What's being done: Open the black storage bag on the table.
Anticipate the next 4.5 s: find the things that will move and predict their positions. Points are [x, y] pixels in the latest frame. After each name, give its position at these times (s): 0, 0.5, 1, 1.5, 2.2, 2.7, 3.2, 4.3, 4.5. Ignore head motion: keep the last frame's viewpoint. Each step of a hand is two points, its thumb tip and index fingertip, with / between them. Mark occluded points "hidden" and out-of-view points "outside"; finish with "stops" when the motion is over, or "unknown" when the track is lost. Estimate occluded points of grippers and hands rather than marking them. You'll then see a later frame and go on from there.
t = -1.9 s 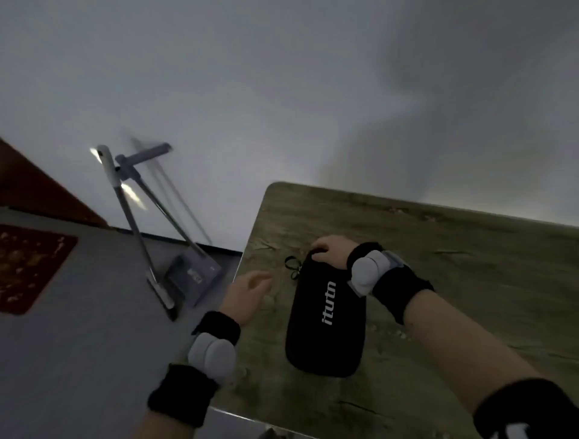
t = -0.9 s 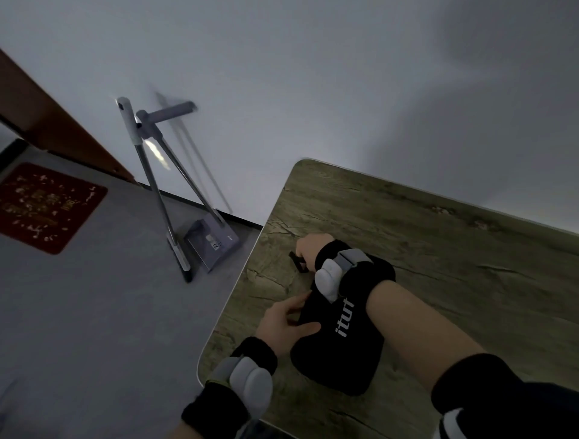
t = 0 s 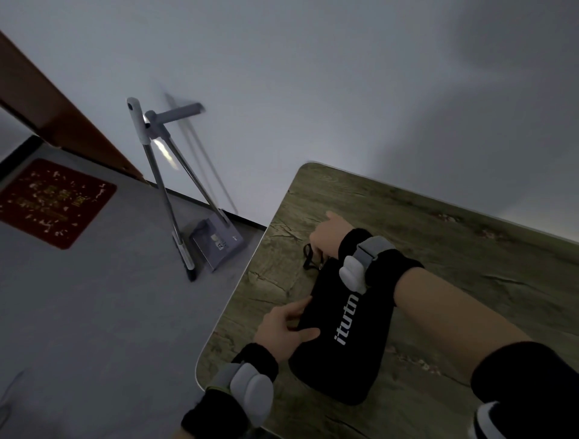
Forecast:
black zippered storage case: [342, 333] [340, 321] [341, 320] [346, 323] [350, 321] [345, 312] [346, 313] [331, 319] [325, 323]
left hand: [321, 334]/[313, 298] [316, 330]/[312, 295] [315, 326]/[312, 293] [316, 330]/[312, 300] [384, 366]/[326, 287] [376, 337]/[298, 291] [379, 337]/[301, 294] [273, 305]/[278, 290] [264, 309]/[258, 280]
right hand: [319, 244]/[322, 246] [417, 287]/[407, 279] [401, 363]/[404, 358] outside outside [344, 401]/[355, 394] [347, 396]/[357, 393] [387, 392]/[394, 384] [385, 389]/[394, 383]

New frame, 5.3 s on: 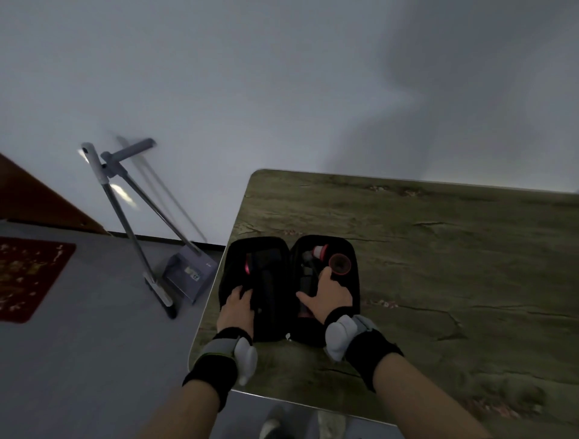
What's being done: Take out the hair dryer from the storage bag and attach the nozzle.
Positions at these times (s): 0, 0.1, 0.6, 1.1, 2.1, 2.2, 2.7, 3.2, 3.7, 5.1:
black hair dryer body with pink ring: [267, 273] [267, 273] [267, 273] [267, 273] [267, 273] [267, 273] [258, 270] [256, 266] [239, 278] [268, 171]
translucent dark barrel attachment: [307, 288] [307, 288] [319, 271] [334, 274] [332, 276] [332, 276] [329, 277] [327, 277] [329, 276] [318, 186]
left hand: [252, 305]/[250, 285] [259, 307]/[251, 288] [276, 313]/[261, 293] [261, 302]/[248, 286] [271, 302]/[247, 290] [271, 301]/[243, 283] [242, 285]/[245, 290] [262, 300]/[248, 275] [224, 304]/[228, 278] [248, 233]/[244, 198]
right hand: [298, 290]/[326, 269] [298, 291]/[328, 267] [314, 285]/[326, 265] [330, 289]/[347, 272] [327, 293]/[346, 274] [326, 293]/[345, 274] [325, 293]/[342, 274] [324, 293]/[342, 274] [326, 293]/[343, 273] [321, 203]/[327, 194]

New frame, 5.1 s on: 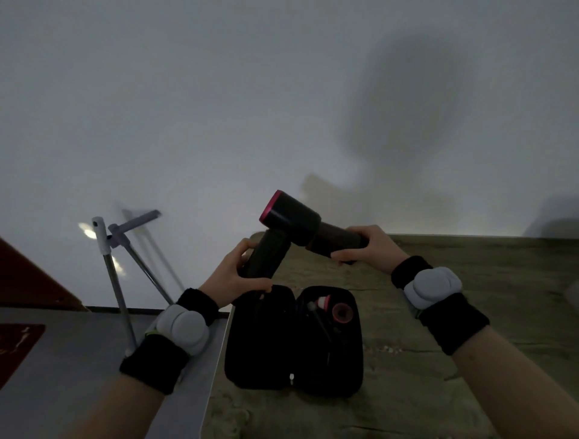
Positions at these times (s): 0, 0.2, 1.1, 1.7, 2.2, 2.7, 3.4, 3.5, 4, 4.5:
black hair dryer body with pink ring: [281, 232] [282, 229] [306, 220] [307, 229] [297, 256] [236, 315] [225, 321] [227, 310] [261, 224] [261, 197]
translucent dark barrel attachment: [335, 241] [339, 232] [355, 212] [357, 220] [338, 244] [278, 293] [266, 299] [267, 287] [312, 206] [317, 174]
narrow black nozzle: [320, 324] [320, 324] [320, 324] [320, 324] [320, 324] [319, 320] [332, 304] [339, 294] [383, 200] [402, 163]
left hand: [274, 284]/[265, 255] [277, 288]/[281, 243] [319, 275]/[309, 247] [318, 283]/[311, 255] [310, 307]/[301, 286] [255, 354]/[243, 337] [245, 360]/[232, 340] [248, 344]/[236, 326] [286, 272]/[272, 251] [289, 248]/[274, 227]
right hand: [332, 255]/[334, 247] [333, 251]/[337, 239] [358, 224]/[360, 197] [356, 240]/[358, 218] [346, 253]/[344, 234] [325, 331]/[329, 329] [331, 305]/[337, 311] [339, 280]/[343, 287] [401, 186]/[401, 195] [416, 151]/[413, 161]

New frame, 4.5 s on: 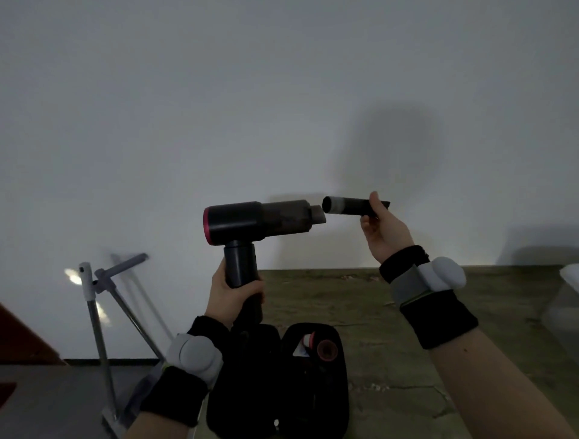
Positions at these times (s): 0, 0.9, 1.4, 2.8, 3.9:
black hair dryer body with pink ring: [237, 240] [235, 251] [234, 261] [240, 271] [262, 319]
translucent dark barrel attachment: [288, 217] [287, 229] [281, 238] [283, 252] [289, 273]
narrow black nozzle: [356, 206] [356, 220] [345, 232] [342, 247] [330, 233]
left hand: [264, 286]/[251, 267] [264, 300]/[251, 277] [259, 309]/[247, 286] [243, 277]/[256, 287] [258, 308]/[255, 310]
right hand: [371, 194]/[370, 204] [364, 204]/[362, 216] [347, 223]/[347, 227] [344, 240]/[344, 242] [329, 223]/[331, 228]

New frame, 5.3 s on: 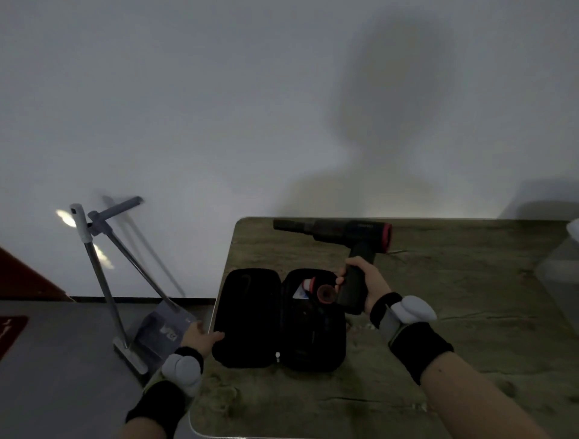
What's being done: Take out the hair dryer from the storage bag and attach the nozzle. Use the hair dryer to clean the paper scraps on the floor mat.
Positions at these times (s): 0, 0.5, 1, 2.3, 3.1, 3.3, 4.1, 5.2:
black zippered storage case: [280, 320] [285, 314] [287, 314] [192, 324] hidden hidden hidden hidden
black hair dryer body with pink ring: [364, 248] [386, 283] [399, 292] outside outside outside outside outside
translucent dark barrel attachment: [329, 230] [349, 264] [361, 272] outside outside outside outside outside
narrow black nozzle: [291, 225] [304, 257] [320, 263] outside outside outside outside outside
left hand: [222, 338]/[203, 329] [219, 344]/[219, 331] [242, 327]/[229, 303] outside outside outside outside outside
right hand: [341, 261]/[343, 269] [367, 300]/[367, 308] [380, 304]/[379, 308] outside outside outside outside outside

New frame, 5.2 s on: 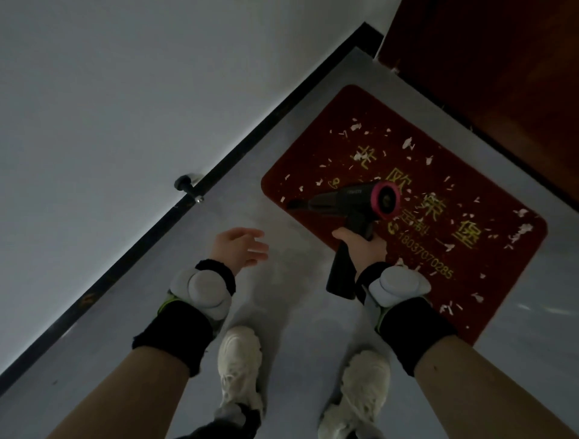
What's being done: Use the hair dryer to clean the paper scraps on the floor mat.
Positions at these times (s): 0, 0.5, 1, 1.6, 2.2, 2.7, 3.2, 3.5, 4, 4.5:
black hair dryer body with pink ring: [364, 214] [337, 224] [332, 200] [331, 159] [333, 138] [340, 140] [302, 146] [349, 128] [360, 139] [364, 119]
translucent dark barrel attachment: [326, 204] [311, 209] [307, 195] [307, 165] [304, 159] [311, 152] [280, 163] [322, 138] [328, 157] [338, 128]
narrow black nozzle: [297, 205] [289, 207] [290, 196] [291, 179] [288, 181] [294, 167] [269, 180] [306, 152] [308, 174] [321, 140]
left hand: [247, 241]/[263, 238] [242, 237]/[255, 235] [244, 223]/[256, 222] [269, 208]/[271, 207] [275, 209]/[277, 196] [270, 223]/[273, 205] [272, 226]/[273, 205] [276, 220]/[276, 198] [278, 207]/[281, 189] [279, 203]/[281, 191]
right hand: [334, 230]/[346, 231] [312, 238]/[320, 235] [310, 216]/[318, 216] [320, 186]/[325, 182] [331, 164]/[335, 160] [332, 164]/[339, 156] [300, 172]/[308, 165] [335, 150]/[348, 141] [352, 165]/[358, 158] [350, 142]/[365, 133]

